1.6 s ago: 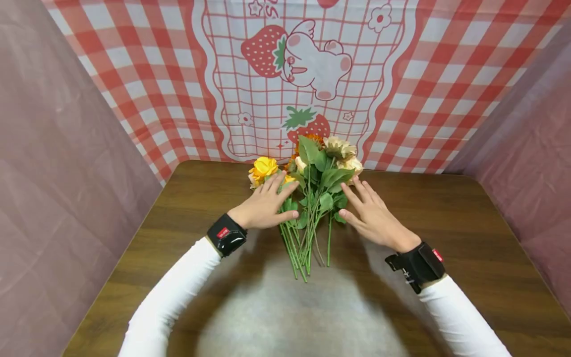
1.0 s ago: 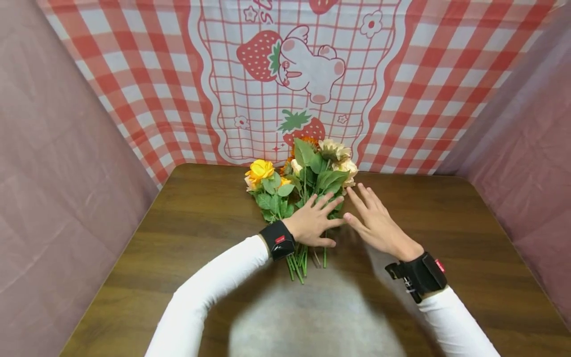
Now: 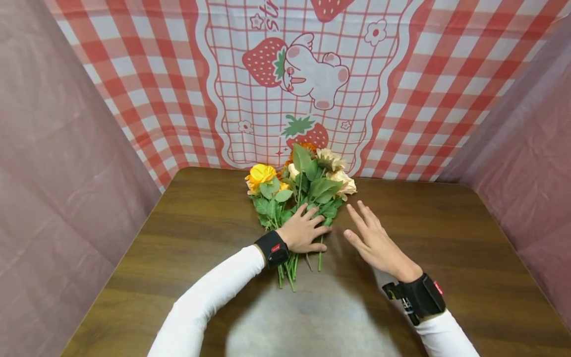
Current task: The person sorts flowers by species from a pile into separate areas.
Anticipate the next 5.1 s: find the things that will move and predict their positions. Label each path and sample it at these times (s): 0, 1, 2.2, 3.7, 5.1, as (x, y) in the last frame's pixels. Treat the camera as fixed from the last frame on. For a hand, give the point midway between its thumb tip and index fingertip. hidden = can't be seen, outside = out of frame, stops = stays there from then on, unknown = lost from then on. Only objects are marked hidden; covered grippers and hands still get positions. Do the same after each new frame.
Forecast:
pile of mixed flowers: (298, 200) (277, 204) (248, 203) (220, 204) (216, 203)
cream sunflower: (327, 168) (305, 169) (278, 166) (250, 165) (246, 168)
left hand: (334, 237) (311, 240) (285, 238) (257, 236) (224, 220)
right hand: (352, 218) (343, 226) (336, 226) (336, 236) (337, 236)

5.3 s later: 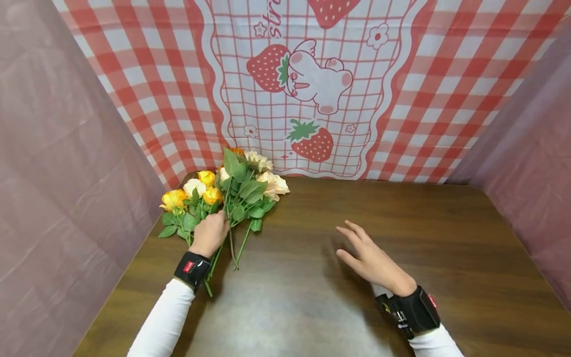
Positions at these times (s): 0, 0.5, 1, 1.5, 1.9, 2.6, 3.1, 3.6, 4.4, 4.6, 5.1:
cream sunflower: (252, 173) (244, 171) (262, 163) (326, 192) (331, 207) (376, 196) (427, 204) (431, 214) (430, 221) stops
left hand: (232, 222) (232, 214) (259, 207) (321, 239) (333, 255) (306, 230) (278, 211) (278, 213) (279, 214) (279, 214) (275, 213)
right hand: (342, 239) (343, 239) (338, 236) (333, 236) (334, 241) (375, 227) (426, 227) (431, 235) (434, 242) stops

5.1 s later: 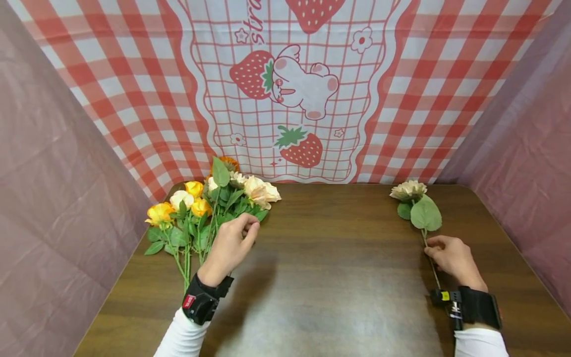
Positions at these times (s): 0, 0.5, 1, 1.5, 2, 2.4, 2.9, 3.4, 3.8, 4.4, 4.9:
orange sunflower: hidden hidden hidden hidden hidden hidden hidden hidden (209, 205) (205, 201) (206, 191)
left hand: (264, 223) (242, 226) (226, 235) (225, 229) (225, 224) (223, 228) (225, 246) (218, 241) (213, 239) (205, 239) (200, 241)
right hand: (430, 245) (430, 228) (415, 224) (400, 230) (396, 231) (394, 232) (393, 232) (390, 234) stops

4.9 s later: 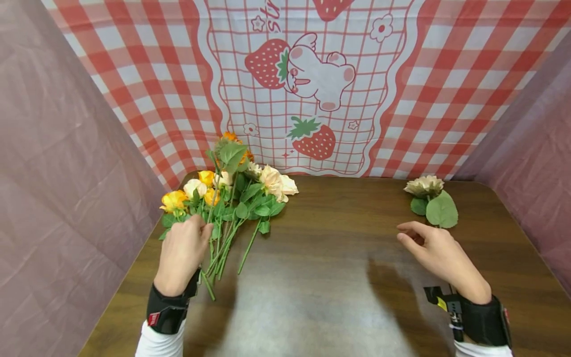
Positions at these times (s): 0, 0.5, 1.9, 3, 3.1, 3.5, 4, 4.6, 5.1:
orange sunflower: (219, 180) (235, 178) (381, 199) (409, 226) stops
left hand: (214, 229) (240, 224) (324, 257) (319, 254) (317, 253) (307, 245) (257, 215) (234, 235) (238, 232)
right hand: (400, 231) (389, 233) (376, 247) (414, 260) (416, 260) (422, 260) (399, 244) (377, 244) (373, 245)

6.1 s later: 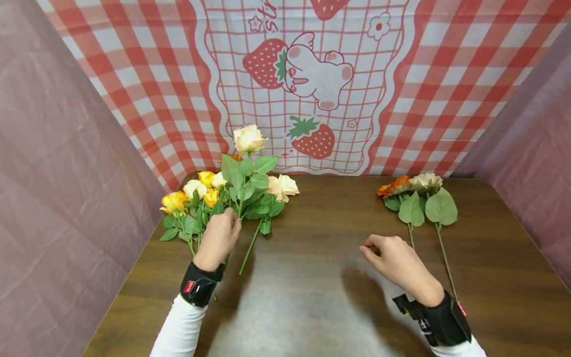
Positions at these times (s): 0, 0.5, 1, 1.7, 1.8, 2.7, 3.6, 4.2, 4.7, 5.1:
cream rose: (244, 188) (312, 201) (322, 217) (348, 226) stops
left hand: (244, 221) (313, 248) (329, 257) (307, 240) (307, 239) (285, 229) (255, 242) (258, 245) (258, 249) (264, 247)
right hand: (364, 250) (327, 263) (328, 266) (353, 265) (355, 266) (357, 254) (340, 257) (328, 251) (326, 254) (321, 255)

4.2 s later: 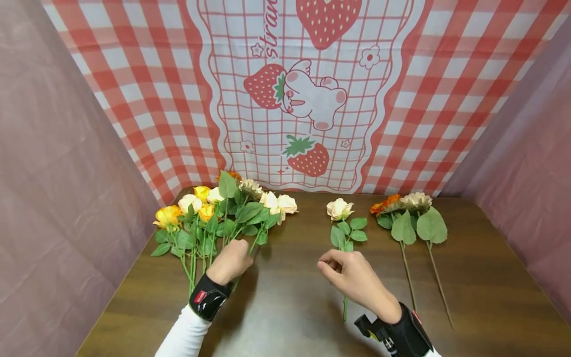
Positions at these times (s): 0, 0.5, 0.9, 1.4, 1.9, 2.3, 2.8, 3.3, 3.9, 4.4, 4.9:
cream rose with bud: (264, 231) (267, 227) (273, 221) (311, 213) (320, 218) (328, 233) (332, 241) stops
left hand: (253, 259) (253, 262) (260, 260) (303, 268) (320, 279) (314, 268) (311, 269) (289, 253) (230, 249) (225, 247) (223, 240)
right hand: (323, 265) (321, 267) (316, 268) (314, 255) (317, 262) (335, 264) (339, 269) (338, 273) (334, 269) stops

